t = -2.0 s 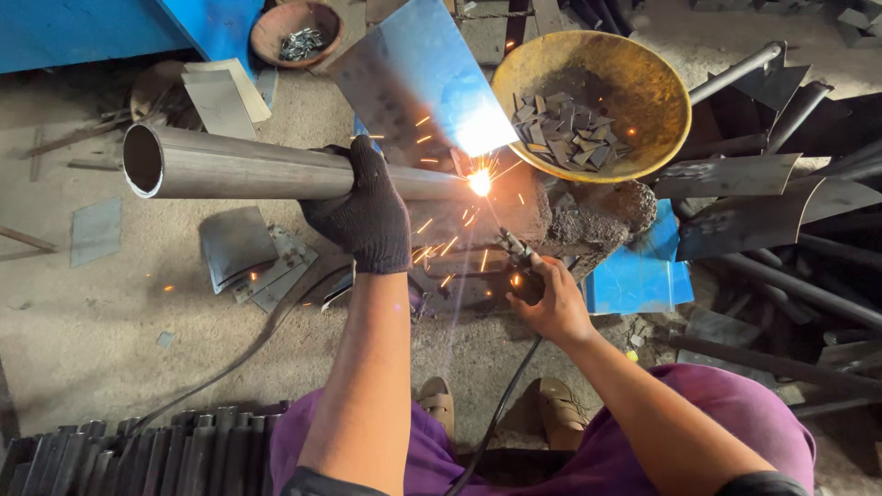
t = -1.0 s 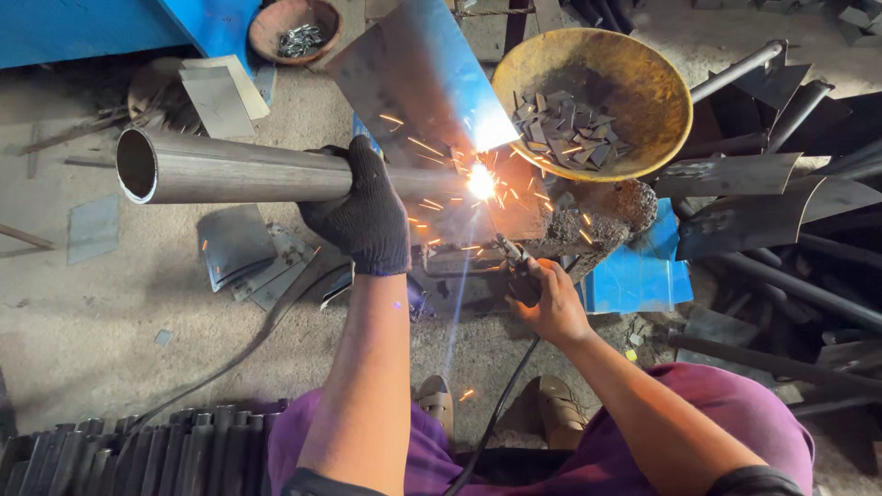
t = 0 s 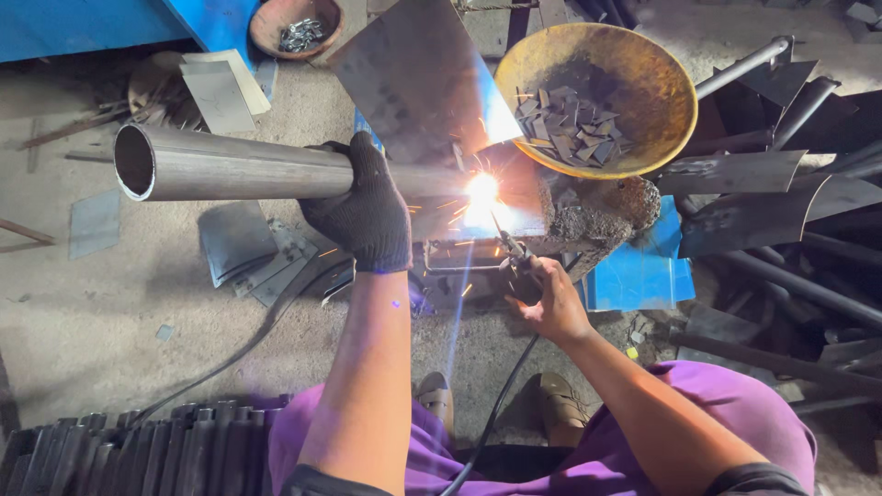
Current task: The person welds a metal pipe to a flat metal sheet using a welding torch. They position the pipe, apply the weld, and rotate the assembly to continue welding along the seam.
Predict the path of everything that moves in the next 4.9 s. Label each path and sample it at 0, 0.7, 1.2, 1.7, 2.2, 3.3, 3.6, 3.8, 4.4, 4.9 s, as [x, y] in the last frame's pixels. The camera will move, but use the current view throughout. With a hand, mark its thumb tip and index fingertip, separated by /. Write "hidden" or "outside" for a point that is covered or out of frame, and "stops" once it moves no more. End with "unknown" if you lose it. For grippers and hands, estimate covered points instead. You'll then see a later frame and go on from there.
metal pipe with attached sheet blade: [407, 180] [410, 196] [465, 268] [476, 274] [480, 276] [475, 272] [475, 273] [476, 273] [471, 267] [469, 264]
welding electrode holder with cable: [521, 267] [593, 204] [554, 212] [544, 226] [548, 232] [554, 223] stops
left hand: [364, 136]/[352, 153] [387, 182]/[358, 181] [480, 371]/[476, 357] [497, 409]/[509, 397] [498, 402]/[515, 387] [491, 387]/[499, 368] [488, 394]/[494, 368] [488, 394]/[492, 364] [485, 376]/[487, 359] [465, 344]/[472, 332]
right hand: [508, 297]/[542, 256] [549, 251]/[605, 190] [537, 267]/[569, 187] [534, 275]/[558, 205] [532, 266]/[557, 209] [537, 271]/[569, 208] stops

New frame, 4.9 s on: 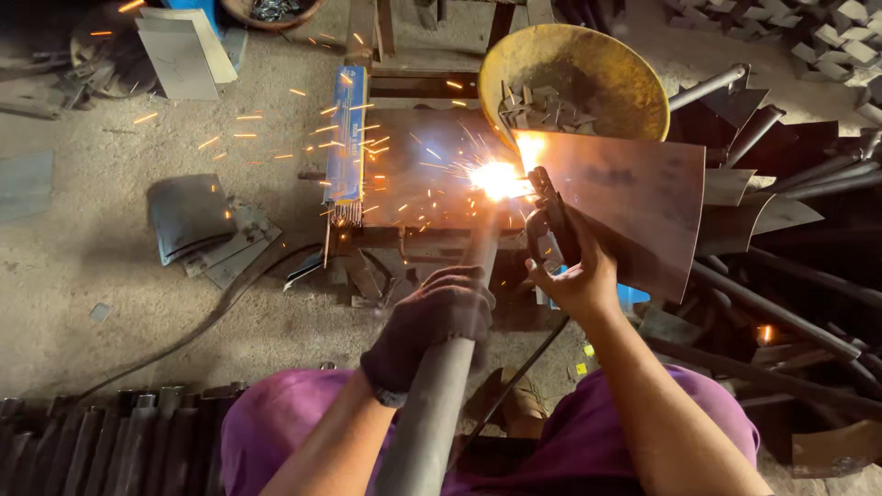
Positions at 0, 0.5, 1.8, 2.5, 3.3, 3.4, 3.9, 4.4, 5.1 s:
metal pipe with attached sheet blade: [480, 252] [474, 245] [465, 242] [466, 246] [480, 256] stops
welding electrode holder with cable: [554, 216] [552, 218] [540, 227] [540, 237] [569, 212] [569, 213] [563, 217] stops
left hand: [473, 332]/[481, 321] [469, 333]/[470, 314] [451, 333]/[450, 313] [467, 328]/[454, 307] [485, 368]/[467, 361] [496, 385]/[477, 371] [493, 383]/[482, 375] [485, 377]/[477, 370] [483, 367]/[477, 366]
right hand: [531, 262]/[566, 203] [525, 263]/[561, 208] [515, 270]/[552, 221] [517, 277]/[558, 231] [544, 265]/[586, 205] [544, 266]/[584, 207] [540, 269]/[579, 208] [538, 272]/[571, 206] [542, 269]/[571, 206]

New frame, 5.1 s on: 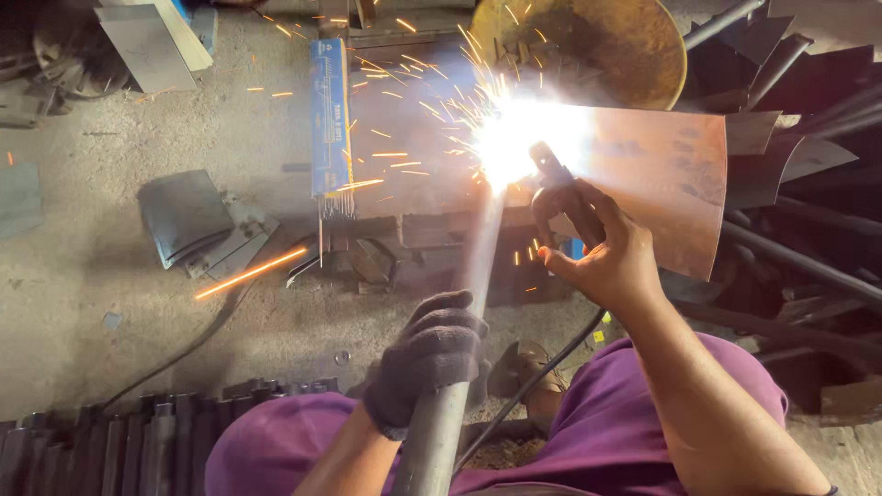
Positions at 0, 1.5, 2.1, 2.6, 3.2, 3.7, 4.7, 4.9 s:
metal pipe with attached sheet blade: [480, 254] [477, 251] [474, 249] [473, 250] [441, 223] [396, 199] stops
welding electrode holder with cable: [562, 192] [560, 194] [565, 185] [553, 199] [591, 186] [534, 196] [523, 194] [519, 193]
left hand: [488, 367]/[480, 369] [488, 374]/[466, 366] [489, 377]/[469, 365] [489, 370]/[465, 361] [424, 267]/[405, 266] [324, 212]/[288, 208] [312, 208]/[277, 208] [306, 208]/[278, 205]
right hand: [548, 252]/[577, 181] [540, 256]/[577, 182] [542, 249]/[581, 173] [537, 258]/[562, 184] [554, 242]/[608, 173] [508, 243]/[547, 183] [495, 241]/[534, 182] [495, 241]/[531, 181]

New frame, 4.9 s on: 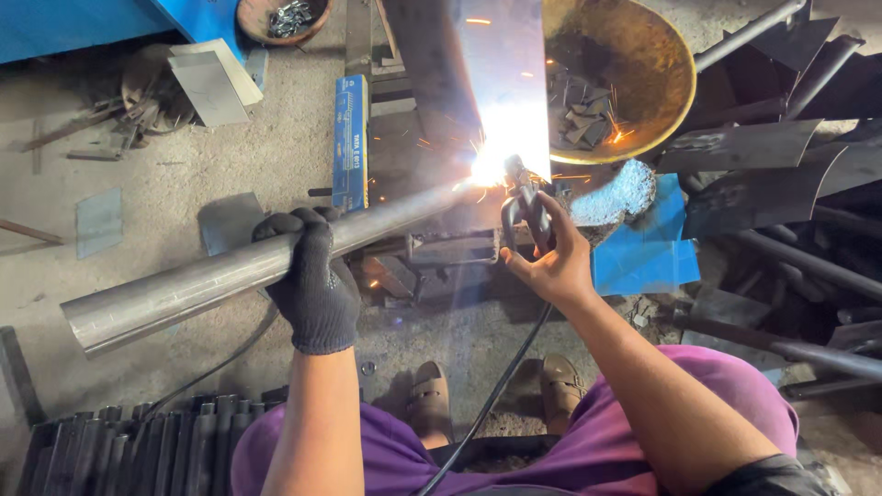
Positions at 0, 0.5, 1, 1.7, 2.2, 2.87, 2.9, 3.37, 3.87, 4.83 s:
metal pipe with attached sheet blade: [400, 215] [401, 213] [399, 220] [400, 218] [398, 222] [398, 222] [398, 222] [398, 222] [420, 217] [504, 219]
welding electrode holder with cable: [529, 205] [529, 202] [533, 199] [524, 206] [530, 213] [522, 204] [522, 205] [523, 208] [664, 208] hidden
left hand: [321, 226]/[298, 224] [327, 227]/[308, 223] [329, 226]/[309, 227] [310, 238]/[284, 237] [307, 248]/[290, 244] [300, 252]/[274, 251] [300, 252]/[275, 251] [301, 252]/[277, 249] [350, 236]/[320, 236] [498, 196]/[478, 184]
right hand: [506, 252]/[541, 193] [506, 248]/[539, 191] [505, 249]/[546, 191] [502, 256]/[537, 194] [501, 253]/[534, 194] [501, 254]/[536, 193] [501, 255]/[536, 193] [501, 256]/[535, 195] [692, 240]/[662, 190] unknown

